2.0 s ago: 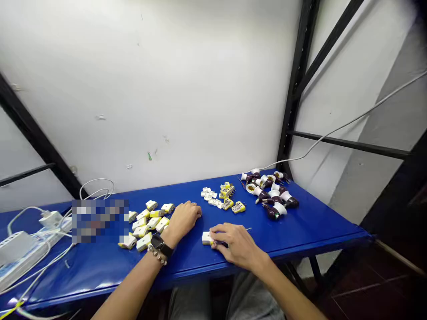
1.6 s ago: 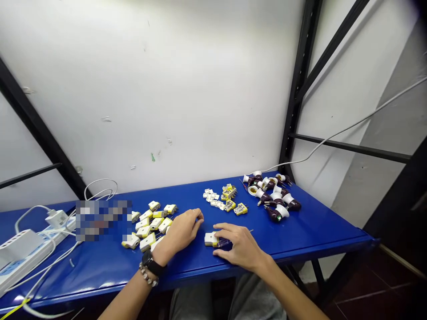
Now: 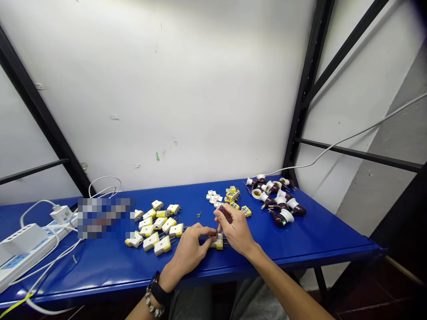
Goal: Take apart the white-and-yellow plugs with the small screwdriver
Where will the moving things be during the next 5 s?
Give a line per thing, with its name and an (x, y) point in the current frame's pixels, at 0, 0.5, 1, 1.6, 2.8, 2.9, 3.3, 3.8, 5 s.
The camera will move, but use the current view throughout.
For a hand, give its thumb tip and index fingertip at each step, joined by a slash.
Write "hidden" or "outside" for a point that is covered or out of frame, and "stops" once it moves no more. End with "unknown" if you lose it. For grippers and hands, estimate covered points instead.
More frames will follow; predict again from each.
right hand: (215, 210)/(216, 219) (212, 213)/(207, 209) (210, 216)/(208, 217) (209, 218)/(209, 218) (211, 216)/(210, 220) (211, 217)/(211, 223) (210, 217)/(210, 219) (210, 216)/(209, 213) (209, 214)/(209, 213)

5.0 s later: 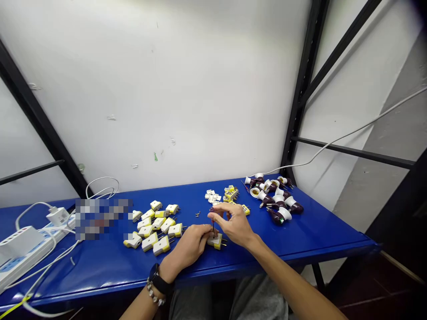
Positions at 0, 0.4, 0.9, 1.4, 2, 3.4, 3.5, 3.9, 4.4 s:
small screwdriver: (213, 220) (233, 213) (248, 207) (245, 217) (245, 230) (234, 243) (234, 243) (232, 242) (245, 230)
white-and-yellow plug: (215, 240) (215, 240) (217, 246) (161, 217) stops
white-and-yellow plug: (245, 209) (243, 210) (241, 211) (240, 217) (234, 226) (222, 245) stops
left hand: (210, 231)/(216, 240) (215, 247)/(221, 231) (212, 248)/(222, 243) (160, 218)/(160, 215) (215, 212)/(220, 199) (218, 251)/(222, 245) (218, 249)/(223, 246) (219, 247)/(223, 240) (196, 215)/(199, 217)
right hand: (208, 213)/(208, 212) (235, 196)/(233, 198) (242, 207)/(241, 203) (239, 220)/(239, 216) (235, 231)/(235, 223) (220, 257)/(221, 242) (219, 257)/(221, 242) (219, 257)/(219, 239) (233, 224)/(232, 225)

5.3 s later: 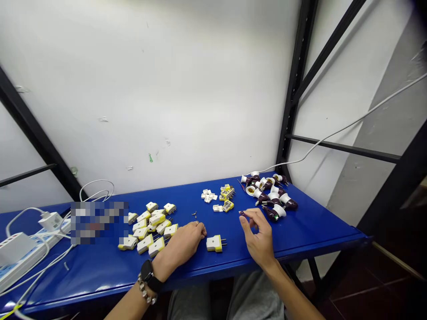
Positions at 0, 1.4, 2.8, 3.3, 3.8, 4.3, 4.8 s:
small screwdriver: (247, 218) (233, 218) (234, 219) (221, 220) (214, 217) (214, 218) (211, 221)
left hand: (201, 233)/(204, 237) (212, 230)/(211, 233) (212, 232)/(214, 232) (204, 243)/(207, 226) (209, 238)/(213, 232) (213, 233)/(218, 237) (209, 235)/(214, 242)
right hand: (241, 216)/(239, 215) (248, 210)/(242, 213) (246, 210)/(242, 214) (220, 207)/(222, 213) (210, 212)/(213, 217) (208, 213)/(205, 211) (203, 217)/(205, 219)

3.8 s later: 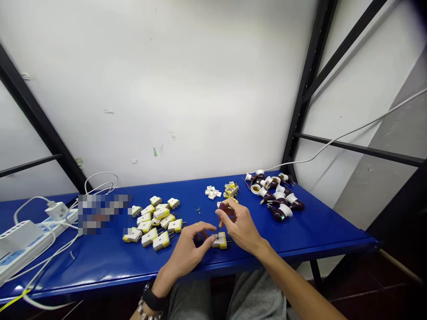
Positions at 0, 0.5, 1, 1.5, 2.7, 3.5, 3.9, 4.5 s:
small screwdriver: (221, 214) (221, 216) (218, 218) (217, 217) (218, 216) (240, 193) (237, 206) (237, 209)
white-and-yellow plug: (220, 240) (219, 241) (219, 240) (219, 241) (219, 240) (192, 223) (163, 208) hidden
left hand: (214, 235)/(218, 230) (218, 230)/(223, 234) (214, 232)/(218, 239) (213, 233)/(218, 239) (213, 232)/(219, 241) (189, 227)/(191, 223) (161, 213)/(162, 205) (172, 209)/(171, 194)
right hand: (217, 210)/(220, 214) (215, 211)/(211, 208) (210, 214)/(211, 216) (211, 213)/(207, 206) (212, 213)/(212, 213) (234, 192)/(233, 191) (231, 208)/(233, 206) (228, 217)/(230, 208)

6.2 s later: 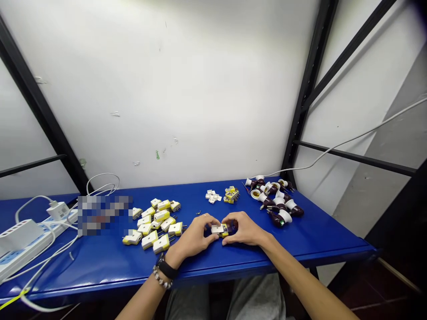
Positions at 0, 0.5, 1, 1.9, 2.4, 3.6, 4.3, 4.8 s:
small screwdriver: (232, 228) (231, 226) (231, 226) (235, 215) (243, 199) (234, 204) (224, 208) (225, 209)
left hand: (217, 235)/(220, 227) (220, 237)/(220, 230) (219, 234)/(220, 231) (195, 214)/(196, 216) (192, 211)/(196, 210) (220, 219)/(220, 216) (217, 226)/(222, 224) (215, 227)/(223, 221)
right hand: (222, 243)/(222, 226) (222, 242)/(221, 228) (221, 244)/(221, 229) (226, 216)/(226, 217) (240, 199)/(236, 198) (239, 193)/(237, 198) (220, 200)/(221, 207) (222, 200)/(222, 206)

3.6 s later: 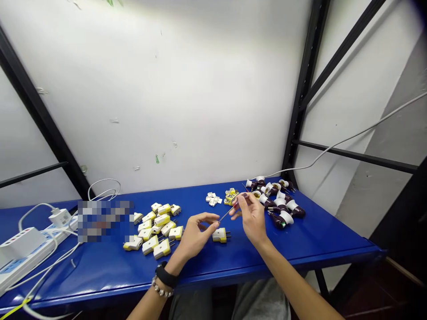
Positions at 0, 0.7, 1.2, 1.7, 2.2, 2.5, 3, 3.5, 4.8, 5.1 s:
small screwdriver: (234, 207) (224, 211) (225, 212) (225, 212) (222, 212) (221, 215) (220, 215) (220, 214) (234, 190) (229, 195)
white-and-yellow plug: (220, 235) (220, 235) (220, 236) (220, 236) (220, 235) (220, 235) (220, 235) (220, 236) (177, 210) (175, 209)
left hand: (220, 222)/(220, 219) (218, 229)/(223, 227) (216, 230)/(223, 224) (218, 231)/(225, 226) (220, 227)/(223, 227) (216, 227)/(222, 233) (216, 226)/(222, 233) (215, 228)/(223, 232) (177, 214)/(177, 206) (162, 217)/(162, 208)
right hand: (238, 195)/(237, 201) (219, 203)/(221, 210) (221, 203)/(221, 209) (221, 204)/(221, 209) (213, 210)/(223, 216) (215, 211)/(213, 211) (215, 210)/(216, 213) (215, 209)/(215, 205) (227, 191)/(227, 189) (225, 199)/(224, 195)

